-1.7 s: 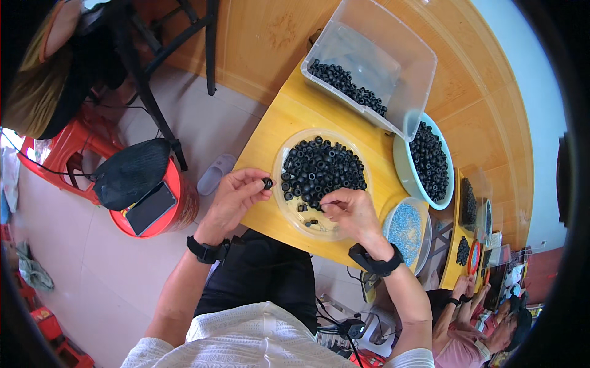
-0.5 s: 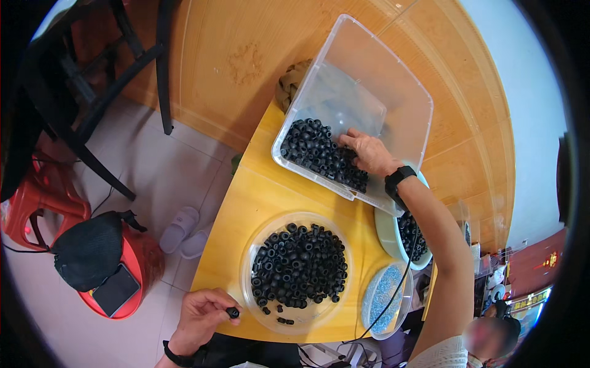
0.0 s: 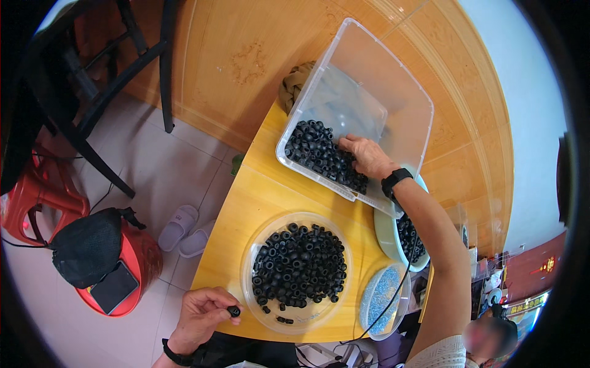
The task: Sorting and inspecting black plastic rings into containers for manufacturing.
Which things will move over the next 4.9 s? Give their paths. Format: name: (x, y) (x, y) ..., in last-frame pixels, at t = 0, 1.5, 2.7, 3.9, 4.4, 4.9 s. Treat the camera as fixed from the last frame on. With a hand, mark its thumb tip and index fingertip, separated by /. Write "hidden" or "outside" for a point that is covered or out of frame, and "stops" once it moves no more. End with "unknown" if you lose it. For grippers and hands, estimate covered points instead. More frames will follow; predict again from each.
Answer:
black plastic ring: (234, 311) (237, 286) (233, 305) (287, 360) (286, 365) (288, 366)
small black plastic insert: hidden (376, 214) hidden (299, 359) (292, 367) (291, 364)
left hand: (228, 313)/(230, 303) (228, 287)/(233, 276) (224, 308)/(231, 295) (282, 364)/(286, 353) stops
right hand: (357, 161)/(343, 148) (374, 223)/(377, 209) (306, 305)/(303, 301) (303, 359)/(299, 354) (299, 367)/(297, 364) outside/(298, 366)

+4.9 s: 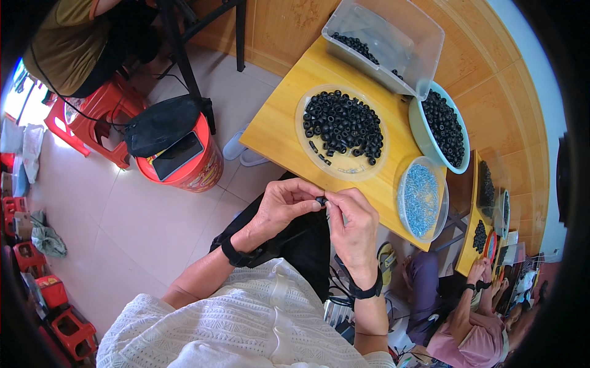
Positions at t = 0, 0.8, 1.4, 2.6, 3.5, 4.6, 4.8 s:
black plastic ring: (321, 201) (321, 200) (323, 199) (321, 197) (316, 195) (335, 192) (338, 191)
small black plastic insert: (324, 200) (325, 198) (333, 198) (324, 196) (318, 195) (336, 193) (339, 192)
left hand: (316, 204)/(321, 193) (317, 206)/(321, 199) (319, 202)/(321, 193) (318, 202)/(320, 196) (312, 198)/(313, 192) (298, 196)/(304, 199) (305, 191)/(312, 194)
right hand: (332, 205)/(331, 195) (330, 203)/(329, 196) (338, 202)/(337, 196) (329, 202)/(330, 198) (314, 204)/(322, 194) (307, 205)/(312, 202) (338, 198)/(343, 187)

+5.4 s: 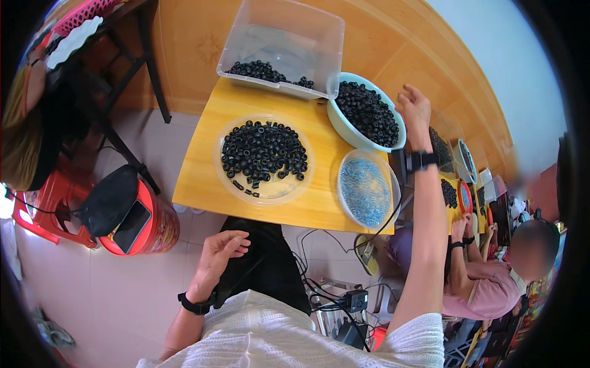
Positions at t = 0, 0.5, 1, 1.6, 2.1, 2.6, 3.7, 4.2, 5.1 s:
black plastic ring: hidden hidden (272, 176) (249, 231) (241, 231) hidden (247, 237) stops
right hand: (400, 93)/(403, 85) (306, 194)/(304, 190) (275, 182)/(273, 171) (250, 237)/(247, 224) (289, 196)/(288, 191) (300, 181)/(297, 180) (251, 241)/(247, 230) (257, 235)/(257, 227) (263, 232)/(259, 223)

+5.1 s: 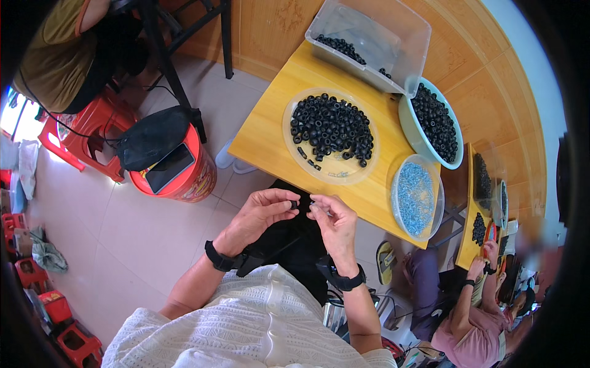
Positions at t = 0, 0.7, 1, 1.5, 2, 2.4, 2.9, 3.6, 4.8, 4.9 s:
small black plastic insert: hidden hidden hidden (321, 158) (322, 159) (321, 182) (299, 198) stops
right hand: (312, 208)/(312, 198) (303, 216)/(306, 210) (300, 215)/(300, 206) (328, 160)/(325, 155) (328, 163)/(325, 156) (322, 185)/(321, 179) (305, 203)/(303, 194) (306, 201)/(304, 198) stops

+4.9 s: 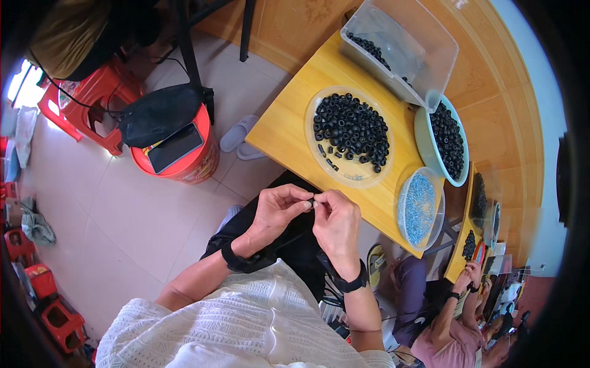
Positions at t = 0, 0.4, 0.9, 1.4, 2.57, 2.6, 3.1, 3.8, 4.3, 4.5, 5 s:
black plastic ring: hidden hidden hidden hidden (364, 159) (364, 159) (364, 159) (362, 160) (313, 205) (313, 206) (310, 201)
left hand: (308, 204)/(311, 197) (309, 202)/(311, 194) (305, 194)/(307, 188) (304, 208)/(307, 207) (310, 209)/(313, 207) (309, 209)/(312, 206) (309, 212)/(314, 210) (307, 210)/(313, 207) (303, 203)/(309, 195) stops
right hand: (322, 202)/(320, 198) (317, 202)/(318, 200) (306, 201)/(315, 193) (311, 213)/(318, 211) (402, 176)/(401, 169) (392, 177)/(392, 170) (366, 167)/(364, 160) (358, 167)/(359, 156) (318, 208)/(322, 194) (354, 167)/(358, 162) (355, 164)/(355, 158)

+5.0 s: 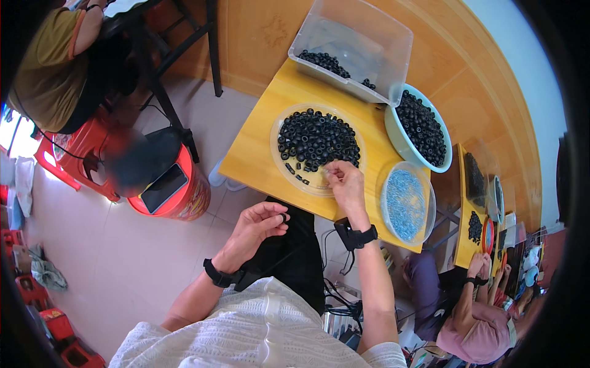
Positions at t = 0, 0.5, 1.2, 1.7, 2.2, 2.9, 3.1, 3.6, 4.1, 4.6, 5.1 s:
black plastic ring: (284, 217) (295, 196) (289, 211) (286, 213) (288, 213) (287, 212) (285, 209) (276, 207) (277, 206) (280, 207) (281, 210)
small black plastic insert: hidden hidden hidden hidden (306, 182) (306, 182) (306, 182) (307, 180) (308, 179) (302, 198) (289, 209)
left hand: (279, 217)/(284, 210) (292, 193)/(299, 188) (285, 209)/(290, 205) (283, 211)/(288, 205) (283, 213)/(288, 204) (285, 214)/(288, 206) (279, 211)/(282, 203) (271, 207)/(276, 199) (272, 206)/(276, 199) (275, 208)/(279, 200) (279, 212)/(282, 204)
right hand: (329, 175)/(329, 169) (333, 177)/(331, 171) (329, 182)/(324, 175) (329, 176)/(326, 171) (294, 210)/(292, 206) (295, 213)/(296, 208) (301, 207)/(300, 203) (312, 181)/(313, 177) (314, 179)/(310, 174) (306, 198)/(300, 195) (295, 211)/(292, 205)

